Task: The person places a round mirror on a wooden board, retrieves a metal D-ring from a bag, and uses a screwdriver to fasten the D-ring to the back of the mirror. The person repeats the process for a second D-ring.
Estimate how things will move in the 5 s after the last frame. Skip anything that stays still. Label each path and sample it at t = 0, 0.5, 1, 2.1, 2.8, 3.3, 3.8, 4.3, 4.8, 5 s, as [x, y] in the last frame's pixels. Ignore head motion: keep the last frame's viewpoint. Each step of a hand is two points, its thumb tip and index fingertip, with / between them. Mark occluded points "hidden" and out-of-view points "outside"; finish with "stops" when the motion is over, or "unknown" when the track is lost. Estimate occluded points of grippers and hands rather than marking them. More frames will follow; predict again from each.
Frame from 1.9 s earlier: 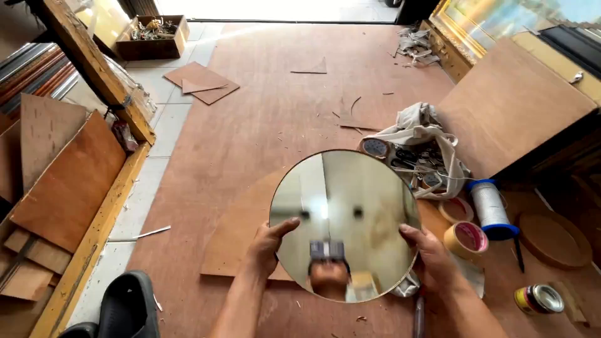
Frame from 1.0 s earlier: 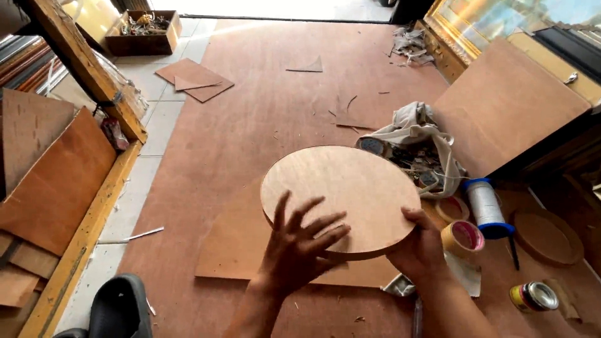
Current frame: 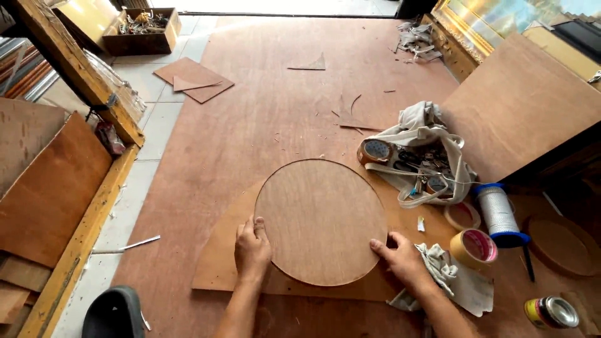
left hand: [257, 218]/[260, 221] [261, 226]/[255, 221] [301, 240]/[262, 213] [302, 242]/[263, 213] [330, 260]/[294, 213] [324, 257]/[292, 205] [320, 242]/[290, 205] [335, 243]/[323, 214] [326, 235]/[325, 216] [311, 231]/[316, 215]
right hand: [372, 240]/[379, 249] [372, 243]/[379, 244] [334, 265]/[340, 246] [324, 271]/[325, 258] [357, 243]/[364, 230] [335, 268]/[339, 263] [368, 237]/[375, 224] [373, 220]/[378, 204] [442, 158]/[429, 150] [424, 147]/[431, 152]

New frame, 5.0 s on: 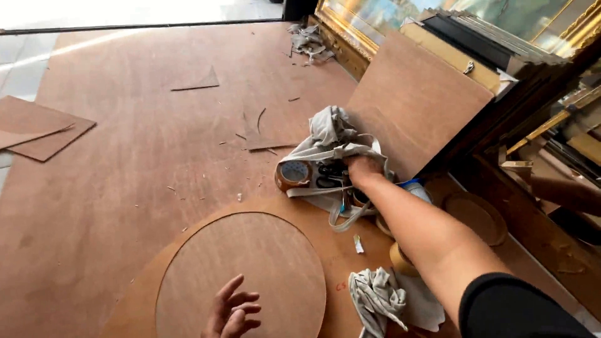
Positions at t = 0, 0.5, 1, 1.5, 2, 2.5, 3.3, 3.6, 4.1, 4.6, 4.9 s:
small metal D-ring hanger: hidden [314, 195] [247, 301] [217, 298] [220, 304] [229, 308] [227, 311] [226, 309] stops
left hand: [238, 308]/[241, 280] [243, 298]/[241, 277] [249, 305]/[250, 303] [214, 304]/[211, 300] [219, 307]/[220, 302] [227, 310]/[229, 307] [226, 311]/[229, 307] [225, 311]/[227, 304] stops
right hand: [342, 157]/[348, 159] [316, 199]/[314, 192] [272, 279]/[267, 272] [339, 177]/[352, 177] [362, 154]/[354, 151] [350, 175]/[331, 171] [348, 158]/[348, 164] [348, 162]/[342, 161] [355, 165]/[357, 169] [361, 163]/[342, 167] [353, 164]/[348, 172]

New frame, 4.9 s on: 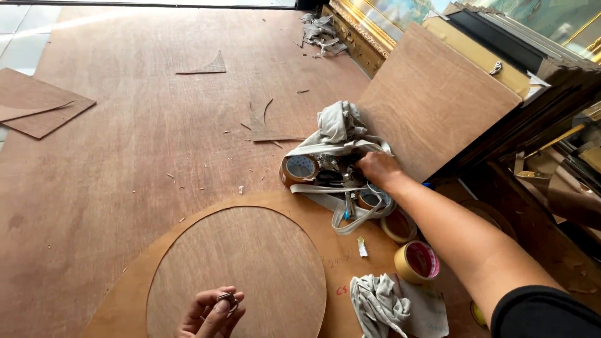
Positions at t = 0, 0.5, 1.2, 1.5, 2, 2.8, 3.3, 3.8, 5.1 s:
small metal D-ring hanger: [227, 301] [151, 306] [175, 317] [166, 318] [158, 323] [164, 321] [163, 322] [171, 319] hidden
small black screwdriver: [356, 158] [365, 271] hidden hidden hidden hidden hidden hidden hidden
left hand: [227, 303]/[226, 300] [142, 303]/[147, 310] [163, 314]/[180, 320] [151, 318]/[171, 321] [149, 320]/[153, 336] [155, 318]/[159, 333] [155, 319]/[162, 330] [158, 316]/[164, 331] outside
right hand: [364, 164]/[358, 171] [349, 243]/[358, 258] outside/[268, 317] outside/[250, 335] outside/[262, 329] outside outside outside outside/[251, 328]

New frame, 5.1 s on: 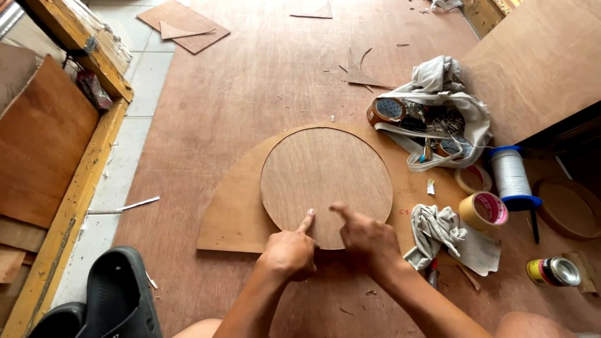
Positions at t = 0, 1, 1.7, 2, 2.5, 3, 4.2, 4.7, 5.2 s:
round mirror with plywood back: [327, 188] [327, 188] [327, 188] [327, 188] [327, 188] [327, 190] [306, 174] [295, 173] [310, 184]
left hand: [307, 266]/[313, 263] [310, 266]/[305, 267] [309, 256]/[301, 256] [311, 245]/[303, 246] [290, 200]/[284, 205] [266, 203]/[255, 198] [276, 154]/[313, 145] [276, 158]/[312, 151] [248, 184]/[281, 178]
right hand: [350, 224]/[333, 206] [345, 237]/[336, 232] [350, 218]/[334, 201] [353, 220]/[337, 204] [379, 211]/[364, 200] [391, 199]/[393, 184] [316, 225]/[296, 216] [380, 190]/[371, 192] [385, 188]/[372, 188]

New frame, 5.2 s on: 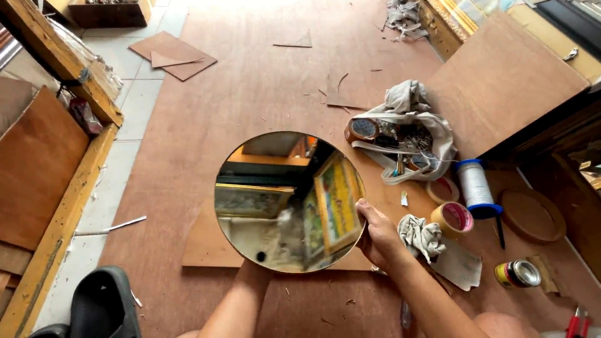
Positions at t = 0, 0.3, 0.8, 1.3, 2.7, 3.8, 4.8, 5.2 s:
round mirror with plywood back: [290, 202] [291, 200] [287, 201] [319, 210] [327, 171] [316, 200] stops
left hand: [231, 204]/[263, 197] [224, 209]/[258, 202] [229, 182]/[276, 173] [262, 185]/[276, 188] [219, 165]/[263, 166] [314, 232]/[303, 244] [316, 236]/[302, 246] [323, 235]/[311, 246]
right hand: [361, 204]/[350, 204] [357, 199]/[348, 208] [342, 220]/[343, 212] [367, 215]/[373, 202] [341, 200]/[336, 189] [320, 242]/[328, 226] [333, 234]/[328, 216] [332, 229]/[338, 230]

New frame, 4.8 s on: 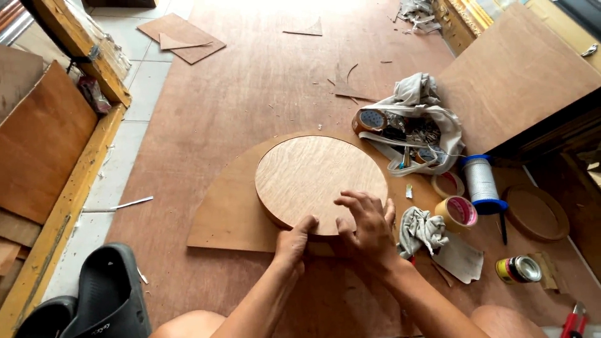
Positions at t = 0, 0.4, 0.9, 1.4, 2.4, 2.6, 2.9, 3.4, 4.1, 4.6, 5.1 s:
left hand: [321, 221]/[306, 232] [328, 220]/[315, 231] [329, 222]/[309, 234] [323, 226]/[307, 236] [329, 221]/[326, 230] [339, 223]/[323, 234] [334, 222]/[320, 234] [339, 224]/[326, 235] [337, 218]/[324, 230] [330, 218]/[317, 231] [335, 216]/[310, 228]
right hand: [339, 219]/[335, 201] [337, 214]/[343, 217] [325, 212]/[337, 224] [322, 215]/[338, 226] [338, 222]/[344, 221] [338, 218]/[363, 225] [338, 213]/[361, 223] [332, 207]/[361, 221] [338, 207]/[384, 215] [334, 213]/[388, 207] [336, 216]/[376, 216]

